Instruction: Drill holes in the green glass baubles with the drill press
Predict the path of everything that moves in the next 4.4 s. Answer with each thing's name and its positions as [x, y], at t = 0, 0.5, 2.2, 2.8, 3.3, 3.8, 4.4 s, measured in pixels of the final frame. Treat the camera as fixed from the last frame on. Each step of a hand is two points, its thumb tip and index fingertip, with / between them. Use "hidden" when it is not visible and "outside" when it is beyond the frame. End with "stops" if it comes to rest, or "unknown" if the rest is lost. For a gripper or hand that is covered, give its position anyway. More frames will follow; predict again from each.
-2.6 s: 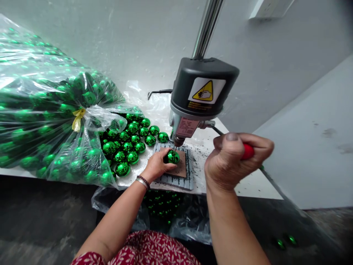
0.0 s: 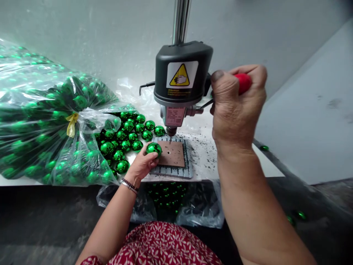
drill press lever with red knob: [242, 82] [242, 84] [231, 130] [231, 101] [231, 76] [229, 76] [244, 66]
shiny green bauble: [154, 151] [164, 148] [170, 150] [169, 150] [182, 191] hidden hidden
shiny green bauble: [122, 167] [122, 167] [122, 167] [122, 167] [122, 167] [127, 172] [157, 159]
left hand: [158, 153]/[155, 144] [168, 148]/[166, 142] [175, 155]/[171, 143] [174, 155]/[171, 147] [156, 172]/[150, 158] [136, 178]/[129, 163] [158, 155]/[155, 147]
right hand: [219, 72]/[224, 83] [222, 75]/[225, 84] [211, 119]/[215, 122] unknown

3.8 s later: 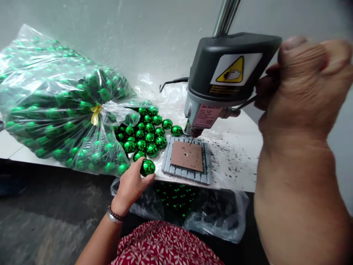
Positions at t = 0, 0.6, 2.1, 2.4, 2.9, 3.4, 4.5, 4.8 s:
drill press lever with red knob: [298, 72] [326, 59] [330, 60] [331, 60] [332, 61] [326, 94] [284, 143] [278, 146]
shiny green bauble: [147, 168] [181, 159] [189, 148] [190, 149] [198, 151] [194, 149] [191, 150] [190, 151]
left hand: [151, 174]/[145, 159] [178, 156]/[173, 146] [183, 149]/[177, 140] [186, 151]/[180, 141] [190, 158]/[190, 141] [194, 157]/[189, 141] [194, 158]/[189, 144] [194, 159]/[190, 146]
right hand: [292, 39]/[291, 65] [296, 35]/[291, 69] [313, 32]/[298, 69] [313, 32]/[299, 69] [312, 32]/[301, 69] [297, 76]/[283, 96] [257, 131]/[259, 132] [255, 135]/[260, 136]

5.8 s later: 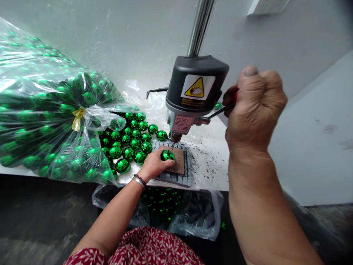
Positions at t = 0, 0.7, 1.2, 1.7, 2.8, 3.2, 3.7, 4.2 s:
drill press lever with red knob: [243, 96] [242, 98] [240, 100] [241, 102] [246, 99] [246, 101] [256, 98] [263, 96]
shiny green bauble: [168, 157] [167, 190] hidden hidden hidden hidden hidden hidden
shiny green bauble: [140, 158] [140, 158] [140, 158] [143, 155] [159, 162] [156, 157] [166, 154] [166, 153]
left hand: [173, 162]/[168, 157] [169, 205]/[168, 176] [148, 172]/[147, 161] [147, 161]/[142, 148] [159, 167]/[158, 151] [154, 156]/[156, 148] [171, 153]/[170, 147] [169, 157]/[168, 146]
right hand: [250, 70]/[238, 98] [251, 73]/[229, 96] [254, 76]/[238, 98] [256, 75]/[233, 98] [255, 75]/[238, 97] [256, 76]/[240, 97] [264, 74]/[246, 99] [249, 75]/[248, 97]

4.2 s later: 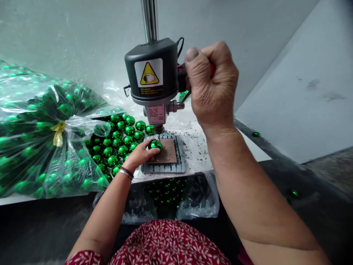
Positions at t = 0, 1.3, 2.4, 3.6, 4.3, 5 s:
drill press lever with red knob: [210, 70] [199, 101] [198, 125] [195, 90] [203, 91] [204, 85]
shiny green bauble: hidden [128, 160] [128, 160] [135, 153] [150, 148] [160, 148]
left hand: [159, 150]/[156, 139] [166, 153]/[160, 139] [166, 154]/[160, 139] [139, 158]/[134, 145] [150, 146]/[151, 141] [165, 152]/[160, 141]
right hand: [191, 51]/[198, 74] [194, 75]/[197, 101] [190, 110]/[184, 122] [193, 54]/[184, 85] [197, 60]/[188, 90] [195, 61]/[194, 90]

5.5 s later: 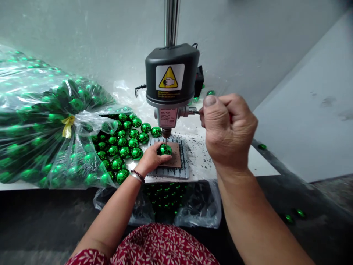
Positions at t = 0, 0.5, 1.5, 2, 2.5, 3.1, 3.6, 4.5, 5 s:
drill press lever with red knob: [221, 115] [230, 105] [236, 77] [226, 90] [221, 116] [216, 130] [216, 132] [217, 91] [223, 91]
shiny green bauble: [137, 154] [137, 154] [137, 154] [137, 154] [137, 154] [137, 154] [137, 154] [136, 154] [149, 150]
left hand: [171, 157]/[168, 145] [171, 154]/[164, 142] [168, 149]/[166, 141] [172, 156]/[164, 141] [171, 156]/[166, 143] [170, 157]/[165, 142] [170, 157]/[166, 143] [135, 161]/[138, 147] [148, 149]/[152, 149]
right hand: [210, 98]/[204, 115] [211, 86]/[208, 108] [217, 56]/[233, 84] [214, 63]/[220, 89] [216, 96]/[208, 115] [206, 118]/[201, 128] [209, 112]/[203, 125] [213, 66]/[208, 91] [215, 66]/[217, 91]

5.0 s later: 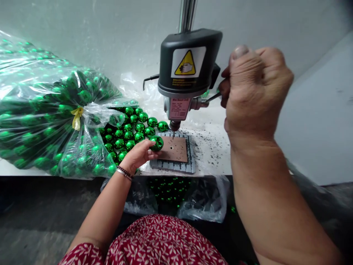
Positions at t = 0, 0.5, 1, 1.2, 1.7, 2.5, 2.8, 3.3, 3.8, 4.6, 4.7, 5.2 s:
drill press lever with red knob: [245, 77] [261, 71] [263, 73] [262, 74] [257, 77] [245, 111] [234, 129] [228, 132] [233, 112] [241, 73] [242, 72] [245, 74]
shiny green bauble: [156, 144] [166, 142] [170, 144] [173, 145] [172, 144] [173, 144] [173, 145] [173, 145] [172, 172] hidden hidden hidden
shiny green bauble: [149, 132] [149, 132] [149, 132] [149, 132] [149, 132] [149, 132] [149, 132] [149, 132] [149, 132] [145, 131] [146, 129] [162, 145]
left hand: [155, 142]/[158, 142] [171, 149]/[165, 135] [172, 152]/[170, 136] [176, 151]/[171, 137] [176, 149]/[168, 136] [177, 151]/[170, 136] [177, 151]/[171, 136] [177, 151]/[172, 137] [174, 179]/[174, 160] [146, 137]/[141, 127] [150, 133]/[143, 123] [167, 148]/[163, 138]
right hand: [240, 48]/[237, 78] [243, 45]/[243, 75] [242, 47]/[244, 78] [242, 48]/[244, 79] [241, 50]/[239, 78] [226, 95]/[219, 107] [219, 114]/[214, 120] [219, 112]/[214, 121] unknown

